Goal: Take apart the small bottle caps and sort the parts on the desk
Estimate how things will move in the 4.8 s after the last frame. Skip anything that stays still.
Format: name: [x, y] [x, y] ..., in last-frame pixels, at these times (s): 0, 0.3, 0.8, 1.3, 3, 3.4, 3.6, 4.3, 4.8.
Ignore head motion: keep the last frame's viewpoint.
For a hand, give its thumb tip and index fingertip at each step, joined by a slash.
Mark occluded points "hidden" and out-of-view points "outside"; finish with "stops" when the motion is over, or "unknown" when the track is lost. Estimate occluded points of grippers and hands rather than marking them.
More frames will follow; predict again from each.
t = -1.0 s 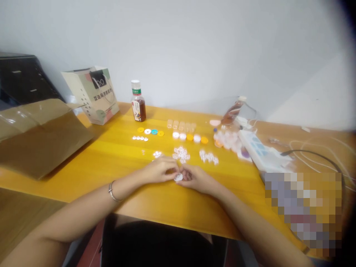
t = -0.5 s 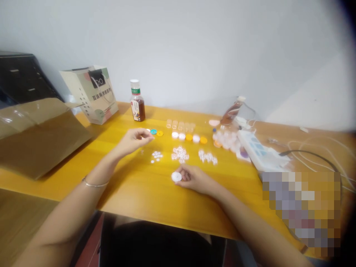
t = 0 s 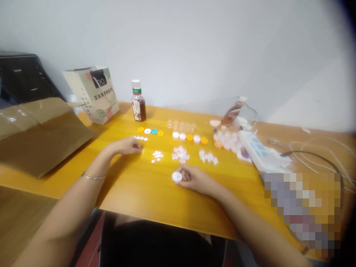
white disc with center hole: [177, 177] [177, 176] [180, 170] [157, 133] [134, 128] stops
clear plastic cap cover: hidden hidden hidden hidden hidden hidden hidden [189, 157] [182, 165]
white round cap body: hidden hidden hidden hidden hidden hidden hidden [184, 160] [176, 169]
left hand: [141, 152]/[138, 154] [141, 152]/[138, 153] [164, 158]/[168, 157] [152, 138]/[154, 138] [179, 180]/[183, 181] [170, 160]/[173, 161] [155, 140]/[158, 138] [154, 138]/[157, 135] [183, 176]/[173, 171]
right hand: [179, 184]/[179, 177] [179, 184]/[178, 176] [179, 176]/[181, 168] [182, 167]/[181, 156] unknown

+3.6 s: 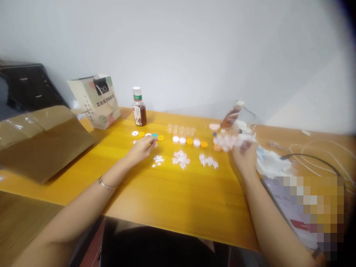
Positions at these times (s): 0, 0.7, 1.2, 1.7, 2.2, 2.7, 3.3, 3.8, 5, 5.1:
clear plastic cap cover: hidden [189, 161] [183, 168] [184, 176] [185, 172] [185, 175] [185, 177] [185, 174] [191, 160] [191, 160]
white round cap body: hidden [185, 164] [177, 174] [178, 180] [178, 175] [179, 178] [179, 180] [179, 177] stops
left hand: [155, 144]/[159, 142] [155, 143]/[158, 140] [184, 180]/[174, 176] [184, 188]/[180, 186] [184, 183]/[179, 178] [183, 185]/[181, 181] [181, 186]/[180, 184] [178, 185]/[184, 180] [182, 182]/[183, 173] [181, 182]/[183, 172]
right hand: [234, 145]/[242, 140] [188, 166]/[191, 154] [177, 174]/[184, 164] [181, 179]/[183, 180] [180, 175]/[184, 167] [182, 179]/[182, 167] [184, 185]/[180, 178] [180, 180]/[181, 170] [189, 163]/[192, 157] [189, 162]/[191, 157]

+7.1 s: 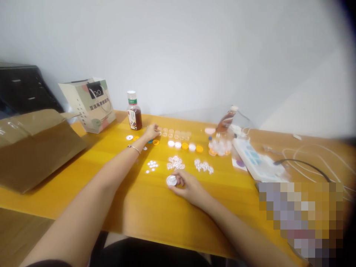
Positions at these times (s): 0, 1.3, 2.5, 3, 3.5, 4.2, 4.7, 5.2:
white round cap body: [172, 181] [173, 181] [172, 189] stops
clear plastic inner ring: [172, 179] [170, 174] [171, 170] [173, 167] [172, 169] [174, 173] [172, 167] [171, 166]
left hand: [160, 134]/[159, 128] [169, 175]/[174, 173] [174, 175]/[171, 169] [173, 172]/[175, 166] [172, 173]/[175, 168] [172, 177]/[175, 172] [171, 170]/[173, 163] [170, 170]/[173, 163]
right hand: [172, 187]/[172, 180] [172, 184]/[170, 176] [174, 176]/[174, 177] [176, 174]/[176, 173] [175, 173]/[174, 172] [175, 173]/[172, 173] [179, 168]/[177, 167] [179, 175]/[175, 173]

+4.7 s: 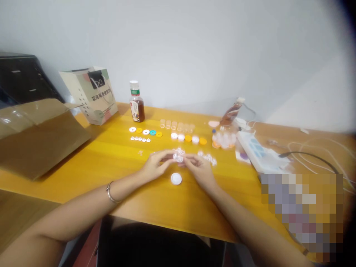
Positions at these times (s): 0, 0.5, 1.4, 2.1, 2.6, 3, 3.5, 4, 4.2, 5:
clear plastic inner ring: [177, 157] [176, 156] [164, 144] [171, 153] [175, 160] [178, 163] stops
left hand: [175, 161]/[177, 154] [174, 160]/[177, 154] [165, 147]/[164, 143] [170, 157]/[171, 150] [175, 164]/[179, 154] [178, 164]/[176, 165] [177, 164]/[176, 171] [177, 161]/[176, 168] [178, 163]/[177, 169] [178, 164]/[176, 171]
right hand: [184, 158]/[181, 158] [184, 165]/[180, 163] [192, 155]/[191, 156] [186, 161]/[185, 162] [184, 160]/[182, 160] [181, 163]/[179, 163] [181, 163]/[182, 168] [186, 162]/[182, 158] [179, 172]/[179, 159] [183, 168]/[181, 163]

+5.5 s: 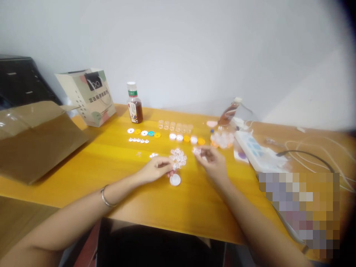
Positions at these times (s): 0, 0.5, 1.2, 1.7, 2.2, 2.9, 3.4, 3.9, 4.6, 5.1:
white round cap body: [175, 179] [175, 179] [175, 179] [175, 179] [175, 179] [175, 180] [176, 180] [176, 175] [173, 134] [173, 135]
small clear plastic valve insert: [196, 151] [192, 154] [186, 158] [179, 168] [209, 158] [209, 158] hidden hidden hidden hidden
left hand: [175, 167]/[174, 173] [174, 161]/[173, 167] [173, 161]/[173, 167] [175, 165]/[176, 170] [175, 171]/[178, 171] [174, 188]/[177, 178] stops
right hand: [195, 154]/[196, 150] [186, 158]/[185, 154] [183, 160]/[183, 153] [178, 171]/[177, 168] [209, 155]/[214, 160] [208, 157]/[213, 158] [177, 194]/[178, 179] [180, 182]/[178, 176] [175, 135]/[174, 127] [174, 134]/[175, 128]

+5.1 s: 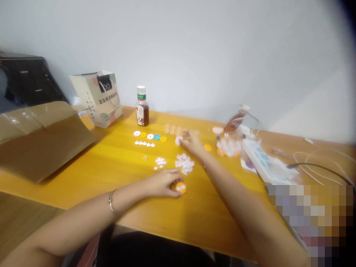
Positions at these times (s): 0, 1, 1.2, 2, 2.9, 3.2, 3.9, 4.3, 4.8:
orange plastic disc: [181, 188] [183, 184] [183, 184] [183, 182] stops
tiny white plastic plug: [181, 188] [183, 185] [183, 183] [179, 181] [157, 161] [157, 161] [159, 162] hidden hidden
left hand: [181, 195]/[183, 185] [181, 191]/[182, 184] [183, 187]/[183, 184] [180, 183]/[178, 181] [158, 163]/[158, 164] [157, 162]/[157, 163] [159, 165]/[157, 166] [184, 182]/[185, 180] [185, 182]/[184, 180]
right hand: [180, 139]/[182, 133] [184, 191]/[184, 183] [184, 189]/[184, 183] [185, 187]/[183, 181] [185, 187]/[183, 180] [185, 187]/[183, 180] [185, 187]/[183, 180] [183, 187]/[183, 180] [182, 186]/[184, 181]

